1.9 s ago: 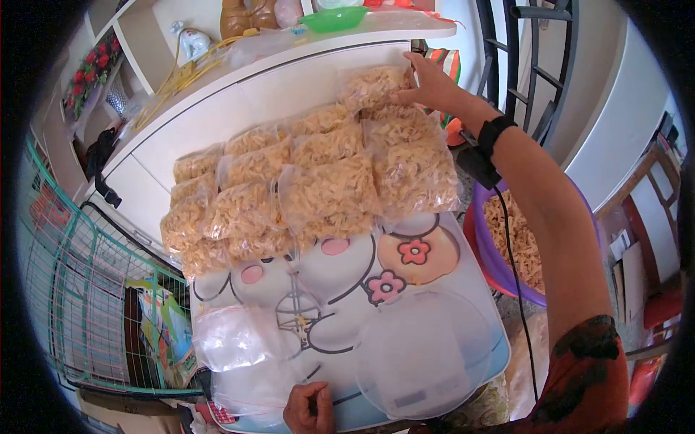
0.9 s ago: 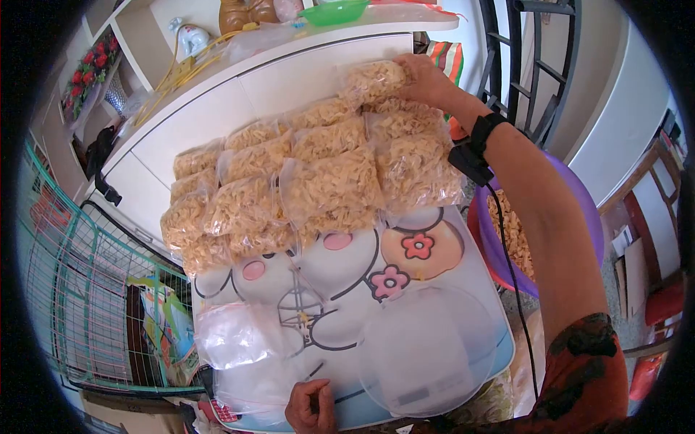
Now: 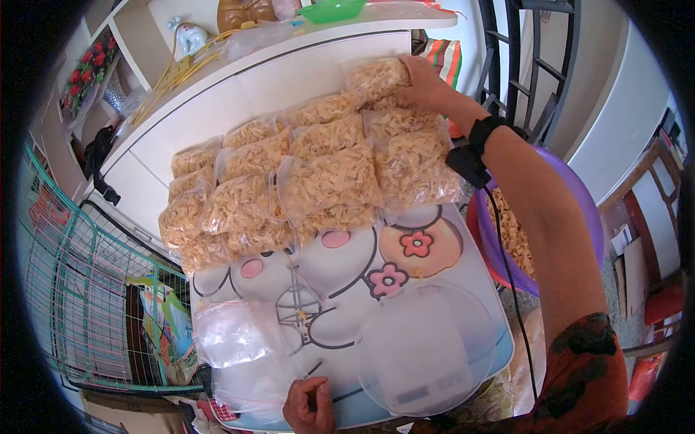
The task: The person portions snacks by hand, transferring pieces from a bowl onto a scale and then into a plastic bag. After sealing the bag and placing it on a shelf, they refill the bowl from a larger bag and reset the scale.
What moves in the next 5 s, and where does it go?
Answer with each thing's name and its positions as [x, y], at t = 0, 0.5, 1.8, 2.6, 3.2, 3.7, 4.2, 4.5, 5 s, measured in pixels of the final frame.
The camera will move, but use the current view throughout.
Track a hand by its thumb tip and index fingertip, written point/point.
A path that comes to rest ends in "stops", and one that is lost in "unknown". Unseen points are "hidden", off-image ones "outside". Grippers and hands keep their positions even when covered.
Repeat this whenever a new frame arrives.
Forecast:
clear plastic bowl: [427, 348] [427, 348] [427, 348] [427, 348] [427, 348] [427, 348] [427, 348] [444, 334] [444, 334]
white digital kitchen scale: [420, 360] [420, 360] [420, 360] [420, 360] [420, 360] [420, 360] [420, 360] [432, 355] [435, 353]
left hand: [324, 386]/[323, 382] [325, 386]/[324, 382] [323, 391]/[323, 389] [329, 400]/[327, 395] [341, 403]/[339, 399] [373, 398]/[367, 387] [377, 387]/[373, 380] [388, 380]/[384, 377] [392, 381]/[387, 375]
right hand: [397, 93]/[396, 55] [403, 95]/[385, 61] [514, 206]/[503, 173] [502, 353]/[499, 345] [499, 355]/[497, 350] [492, 355]/[487, 348] [491, 352]/[488, 339] stops

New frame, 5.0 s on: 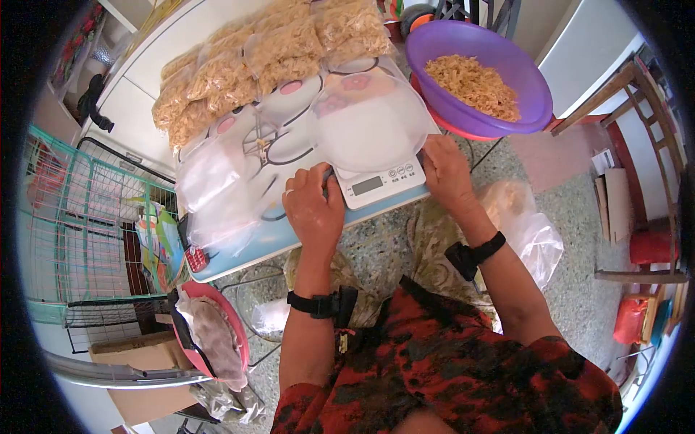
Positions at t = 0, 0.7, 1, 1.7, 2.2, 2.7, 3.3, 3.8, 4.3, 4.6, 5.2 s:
large white plastic bag of snacks: [525, 226] [525, 226] [504, 247] [507, 247] [504, 220] [501, 238] [493, 249] [494, 244] [478, 219] [473, 216] [485, 214]
left hand: [330, 178]/[325, 171] [330, 173]/[327, 171] [330, 174]/[326, 173] [349, 212]/[356, 224] [497, 233]/[471, 210] [477, 212]/[480, 209] [495, 248]/[492, 240] [482, 226]/[481, 213] [468, 210]/[460, 193] [462, 210]/[455, 192] [450, 187]/[450, 187]
right hand: [429, 156]/[422, 143] [434, 163]/[426, 151] [546, 218]/[545, 208] [530, 275]/[527, 271] [528, 254]/[528, 249] [538, 266]/[528, 256] [525, 221]/[527, 212] [516, 246]/[515, 243] [496, 231]/[495, 224] [527, 211]/[524, 208] [551, 193]/[562, 176]

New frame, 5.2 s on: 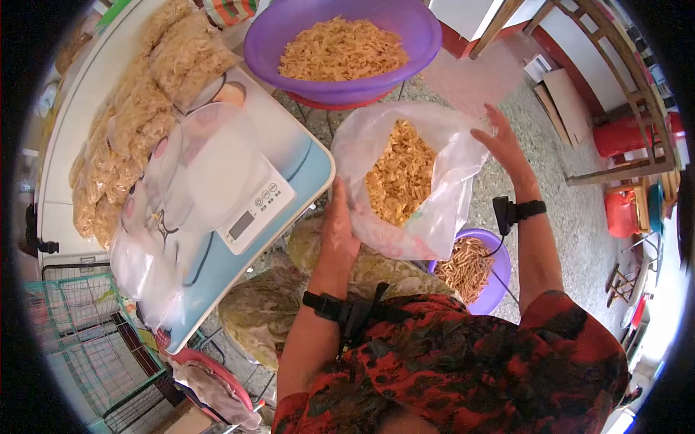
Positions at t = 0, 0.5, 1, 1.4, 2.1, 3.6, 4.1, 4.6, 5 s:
left hand: [337, 180]/[347, 173] [331, 176]/[349, 170] [320, 178]/[338, 173] [333, 171]/[349, 167] [335, 191]/[342, 178] [365, 202]/[371, 186] [355, 186]/[373, 180] [363, 197]/[370, 184] [298, 266]/[312, 262]
right hand: [473, 132]/[482, 106] [429, 111]/[429, 121] [442, 103]/[446, 96] [450, 196]/[455, 222] [475, 201]/[462, 191] [461, 244]/[455, 235] [416, 171]/[408, 175] [399, 177]/[391, 158] [390, 208]/[383, 195]

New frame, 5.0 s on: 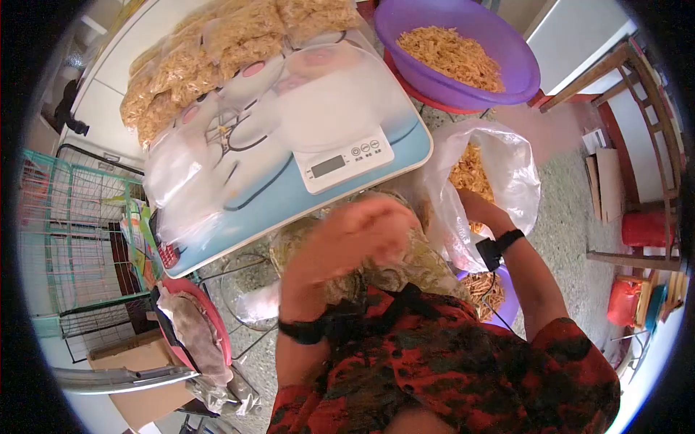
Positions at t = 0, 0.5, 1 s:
clear plastic bowl: [329, 98] [325, 98] [284, 98]
left hand: [401, 215]/[407, 219] [270, 109]/[253, 113] [241, 122]/[238, 110]
right hand: [447, 212]/[444, 198] [474, 193]/[470, 185] [394, 187]/[375, 154]

